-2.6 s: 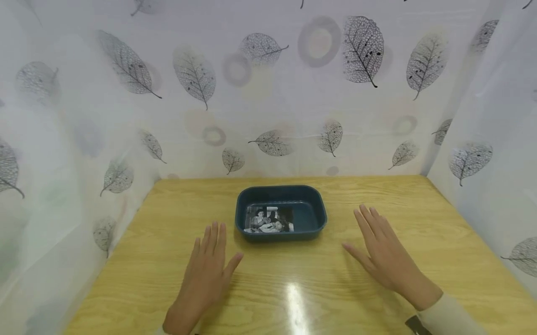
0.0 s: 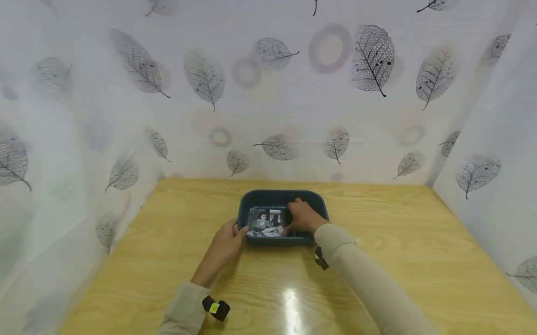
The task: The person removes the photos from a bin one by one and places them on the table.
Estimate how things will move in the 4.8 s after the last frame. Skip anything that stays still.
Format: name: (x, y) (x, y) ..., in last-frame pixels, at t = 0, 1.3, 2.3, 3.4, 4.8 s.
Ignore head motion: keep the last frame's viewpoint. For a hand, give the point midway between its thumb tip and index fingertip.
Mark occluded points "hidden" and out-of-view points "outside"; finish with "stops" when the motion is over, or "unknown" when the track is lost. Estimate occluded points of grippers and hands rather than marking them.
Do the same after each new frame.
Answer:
black-and-white photo of seated people: (271, 222) (273, 220) (299, 199) (360, 204) (352, 225)
right hand: (285, 222) (287, 209) (314, 185) (373, 191) (365, 214)

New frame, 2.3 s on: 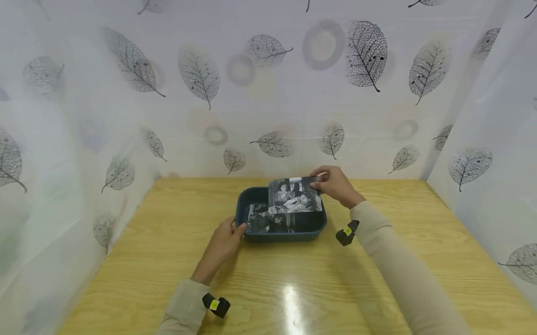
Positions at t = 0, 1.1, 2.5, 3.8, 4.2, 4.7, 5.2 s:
black-and-white photo of seated people: (294, 195) (356, 198) (348, 219) stops
right hand: (310, 181) (369, 186) (361, 209) (348, 183) (319, 181) (294, 201) (288, 213)

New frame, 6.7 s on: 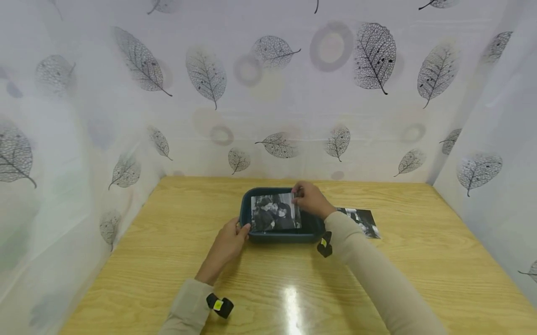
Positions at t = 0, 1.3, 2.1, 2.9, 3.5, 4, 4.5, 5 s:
black-and-white photo of a couple: (276, 212) (350, 192) (408, 218) (410, 229) (409, 230) (409, 229) (414, 228) (414, 228)
right hand: (293, 199) (364, 175) (421, 200) (426, 216) (427, 221) (427, 216) (402, 179) (344, 171)

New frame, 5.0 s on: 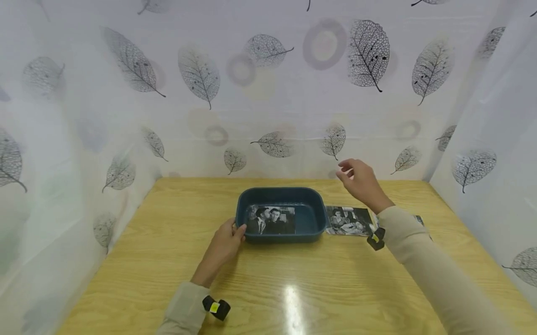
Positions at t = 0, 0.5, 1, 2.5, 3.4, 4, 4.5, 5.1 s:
black-and-white photo of two men in suits: (271, 220) (271, 220) (270, 220) (271, 216) (287, 200) (328, 196) (357, 220) (361, 249)
right hand: (339, 169) (294, 191) (287, 215) (291, 203) (310, 187) (350, 185) (377, 206) (380, 234)

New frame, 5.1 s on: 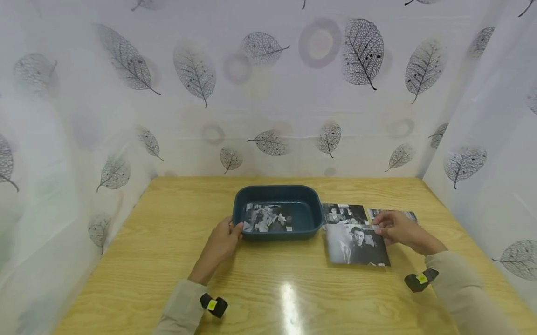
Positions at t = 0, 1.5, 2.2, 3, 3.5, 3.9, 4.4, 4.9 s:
black-and-white photo of two men in suits: (357, 245) (350, 250) (345, 250) stops
right hand: (375, 230) (370, 239) (360, 206) (299, 187) (283, 215) (283, 217) (284, 211) (285, 203)

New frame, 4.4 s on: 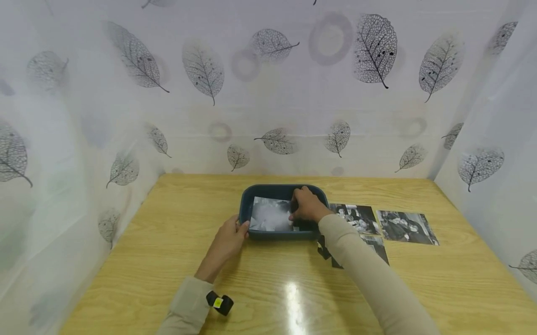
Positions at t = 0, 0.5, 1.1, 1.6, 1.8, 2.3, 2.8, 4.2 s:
black-and-white photo of a group: (274, 215) (275, 214) (289, 202) (331, 189) (355, 196) (403, 228) (422, 257) (424, 264)
right hand: (291, 211) (292, 202) (305, 187) (350, 178) (373, 184) (419, 213) (439, 242) (441, 253)

